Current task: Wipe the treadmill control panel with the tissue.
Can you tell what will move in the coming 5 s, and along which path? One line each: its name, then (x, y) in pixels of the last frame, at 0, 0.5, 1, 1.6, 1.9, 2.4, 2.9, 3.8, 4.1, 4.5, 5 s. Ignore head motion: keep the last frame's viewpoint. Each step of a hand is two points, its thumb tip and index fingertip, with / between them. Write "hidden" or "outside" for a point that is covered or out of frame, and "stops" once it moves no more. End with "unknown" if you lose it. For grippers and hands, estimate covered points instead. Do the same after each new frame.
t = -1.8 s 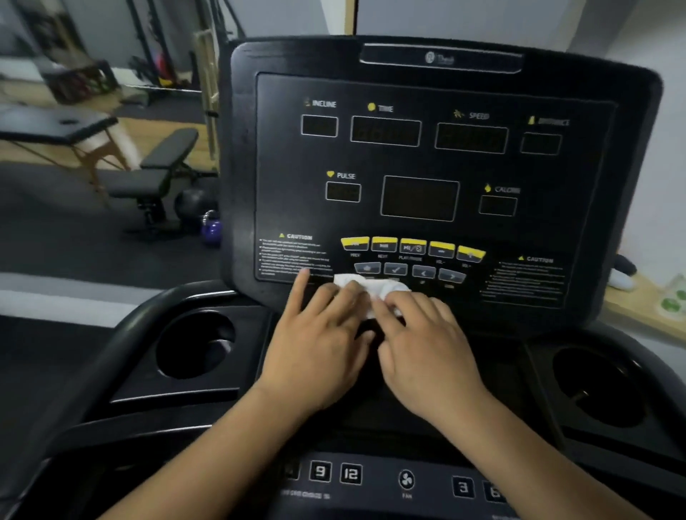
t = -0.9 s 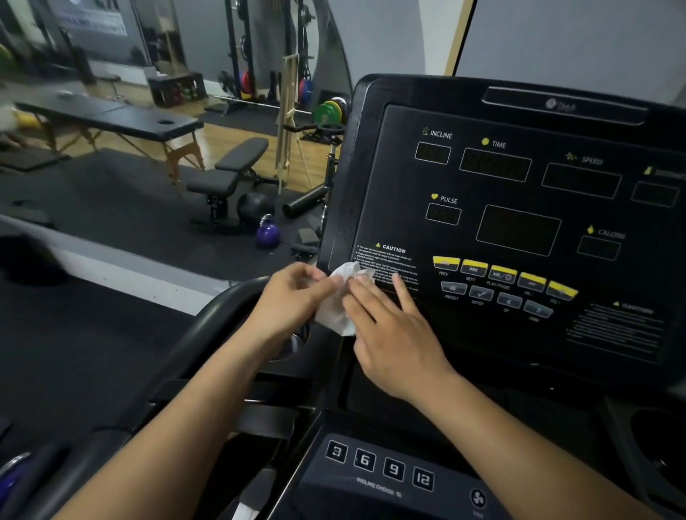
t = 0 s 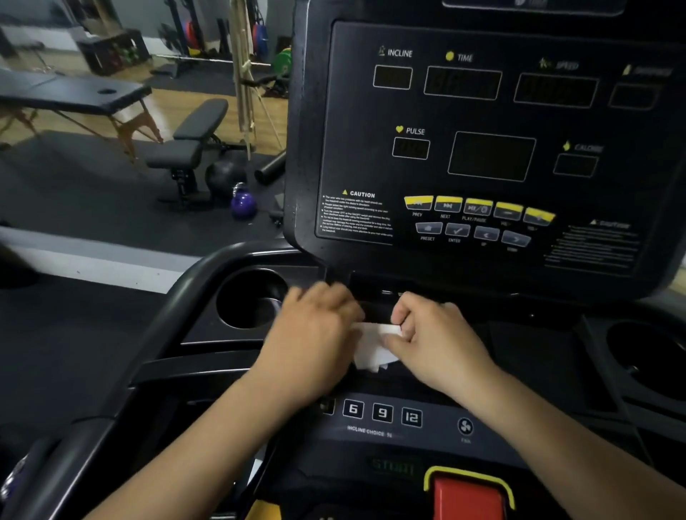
white tissue: (374, 344) (366, 315) (364, 336) (356, 305) (356, 313) (366, 337) (372, 322) (352, 324) (368, 306) (383, 307) (354, 327)
left hand: (357, 331)/(356, 323) (363, 348)/(356, 323) (354, 376)/(351, 351) (364, 337)/(364, 312) (364, 349)/(375, 325) (370, 378)/(376, 354) (388, 351)/(385, 323) (369, 361)/(370, 349) (386, 345)/(386, 324) (398, 334)/(396, 327) (350, 355)/(356, 340)
right hand: (383, 333)/(393, 324) (366, 357)/(366, 317) (360, 381)/(351, 350) (368, 342)/(358, 310) (377, 351)/(363, 322) (383, 376)/(375, 359) (393, 348)/(384, 324) (372, 356)/(362, 343) (384, 330)/(375, 326) (397, 339)/(389, 328) (362, 365)/(363, 337)

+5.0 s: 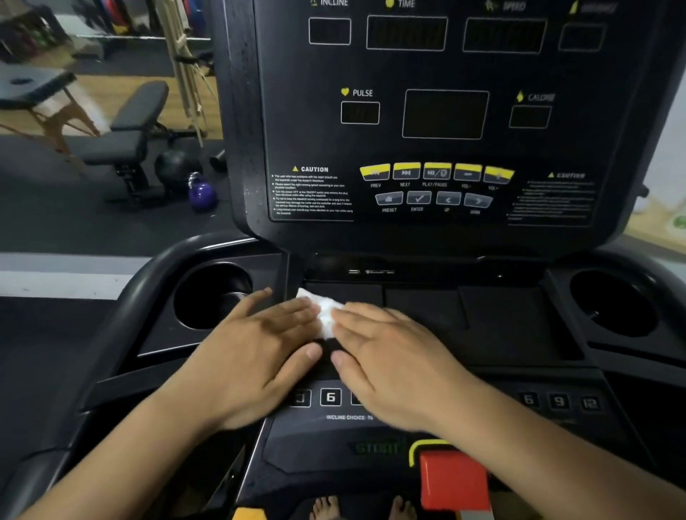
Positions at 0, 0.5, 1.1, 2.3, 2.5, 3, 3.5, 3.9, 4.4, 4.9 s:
white tissue: (320, 312) (326, 323) (442, 332) (518, 317) (524, 332) (513, 294) (510, 290) (524, 289) (531, 308) (534, 324)
left hand: (318, 343)/(325, 325) (329, 351)/(336, 328) (442, 364)/(443, 356) (530, 351)/(535, 334) (530, 364)/(541, 353) (520, 330)/(528, 301) (530, 332)/(519, 325) (543, 337)/(542, 300) (546, 360)/(552, 322) (557, 366)/(578, 340)
right hand: (333, 351)/(333, 321) (338, 352)/(325, 322) (457, 343)/(444, 359) (535, 335)/(490, 325) (539, 347)/(493, 342) (518, 316)/(493, 297) (527, 314)/(492, 302) (527, 312)/(501, 295) (533, 328)/(515, 304) (544, 337)/(518, 316)

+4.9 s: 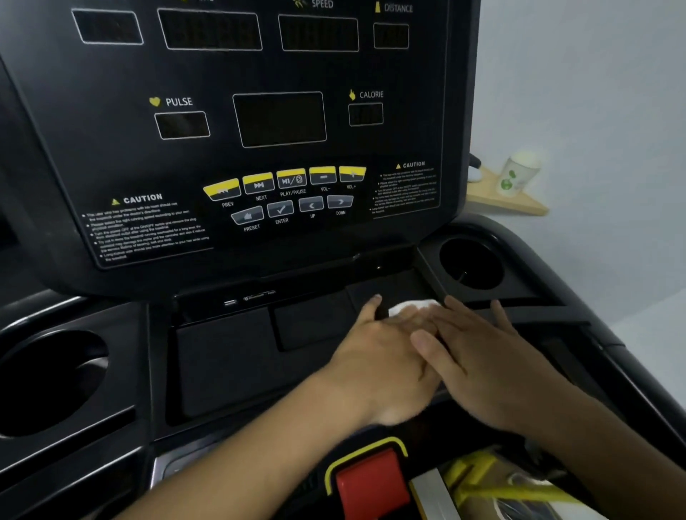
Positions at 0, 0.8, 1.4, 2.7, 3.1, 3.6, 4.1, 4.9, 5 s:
white tissue: (414, 310) (443, 331) (308, 383) (149, 499) (155, 489) (167, 471) (163, 492) outside outside
left hand: (438, 344)/(450, 312) (453, 354)/(435, 339) (308, 421)/(296, 382) outside/(169, 468) outside/(166, 461) outside/(188, 449) outside/(178, 458) outside outside
right hand: (419, 325)/(401, 303) (464, 359)/(420, 325) (318, 421)/(292, 382) outside/(168, 488) outside/(178, 473) outside/(204, 466) outside/(192, 474) outside/(213, 511) outside/(208, 512)

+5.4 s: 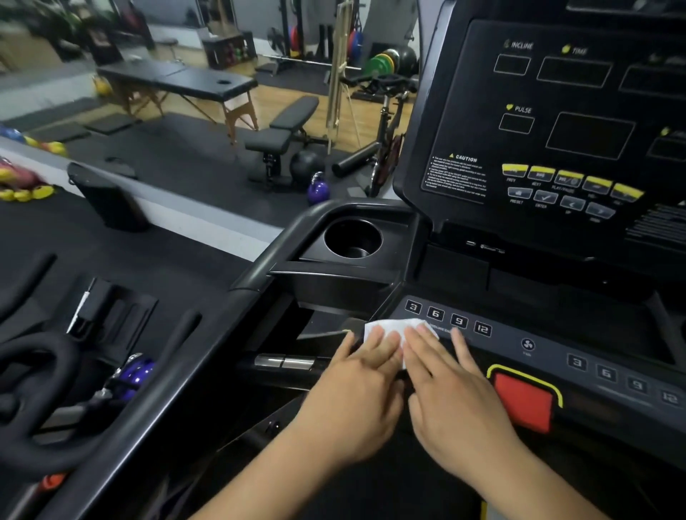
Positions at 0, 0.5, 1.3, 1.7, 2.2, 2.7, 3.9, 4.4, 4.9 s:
white tissue: (399, 336) (406, 346) (425, 333) (428, 329) (436, 323) (458, 318) (393, 337) (508, 341) (593, 369)
left hand: (398, 382)/(405, 338) (407, 390)/(414, 345) (417, 375)/(436, 335) (420, 365)/(425, 340) (424, 352)/(442, 326) (453, 372)/(470, 319) (395, 406)/(401, 358) (512, 419)/(527, 346) (590, 463)/(620, 377)
right hand: (415, 390)/(405, 340) (424, 395)/(416, 349) (435, 377)/(428, 326) (434, 377)/(427, 324) (446, 368)/(442, 319) (471, 365)/(469, 311) (401, 397)/(402, 340) (516, 397)/(521, 342) (605, 429)/(613, 368)

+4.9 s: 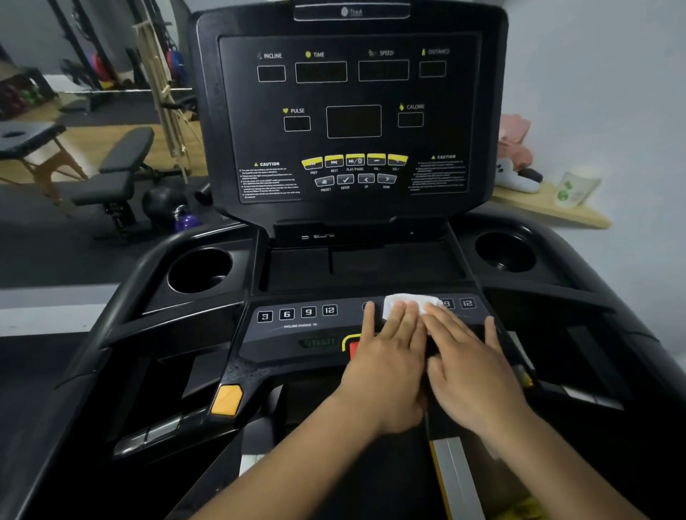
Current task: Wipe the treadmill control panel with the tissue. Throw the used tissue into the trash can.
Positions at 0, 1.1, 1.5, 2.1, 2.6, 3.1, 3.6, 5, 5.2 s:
white tissue: (412, 307) (479, 304) (474, 355) (272, 320) (245, 362) (350, 335) (491, 331) hidden hidden
left hand: (430, 381)/(427, 305) (506, 394)/(511, 313) (459, 420)/(477, 361) (291, 386)/(276, 322) (254, 420)/(254, 381) (347, 385)/(356, 351) (480, 395)/(502, 336) unknown
right hand: (432, 349)/(425, 300) (505, 351)/(494, 308) (485, 410)/(476, 361) (282, 352)/(271, 308) (269, 404)/(258, 358) (365, 379)/(368, 339) (495, 389)/(512, 335) unknown

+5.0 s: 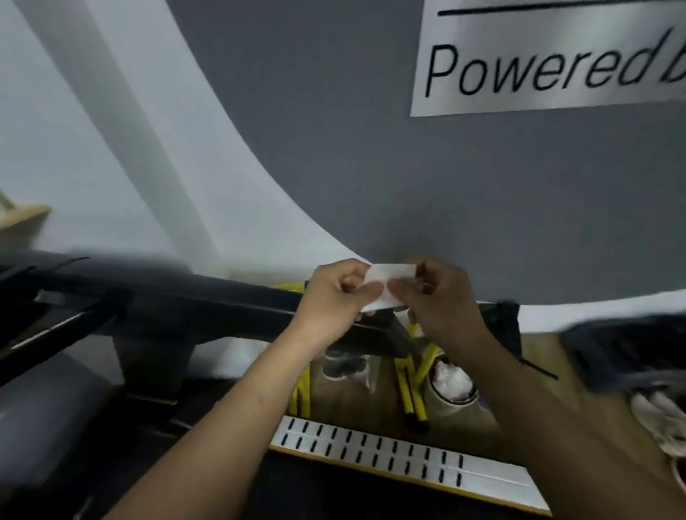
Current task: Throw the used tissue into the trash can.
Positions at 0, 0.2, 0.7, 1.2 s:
white tissue: (389, 285) (464, 291) (541, 308) (533, 329)
left hand: (379, 283)/(375, 289) (451, 285)/(453, 284) (521, 311)/(522, 306) (523, 331)/(516, 323)
right hand: (391, 279)/(401, 282) (465, 285)/(483, 288) (552, 313)/(567, 315) (550, 337)/(548, 331)

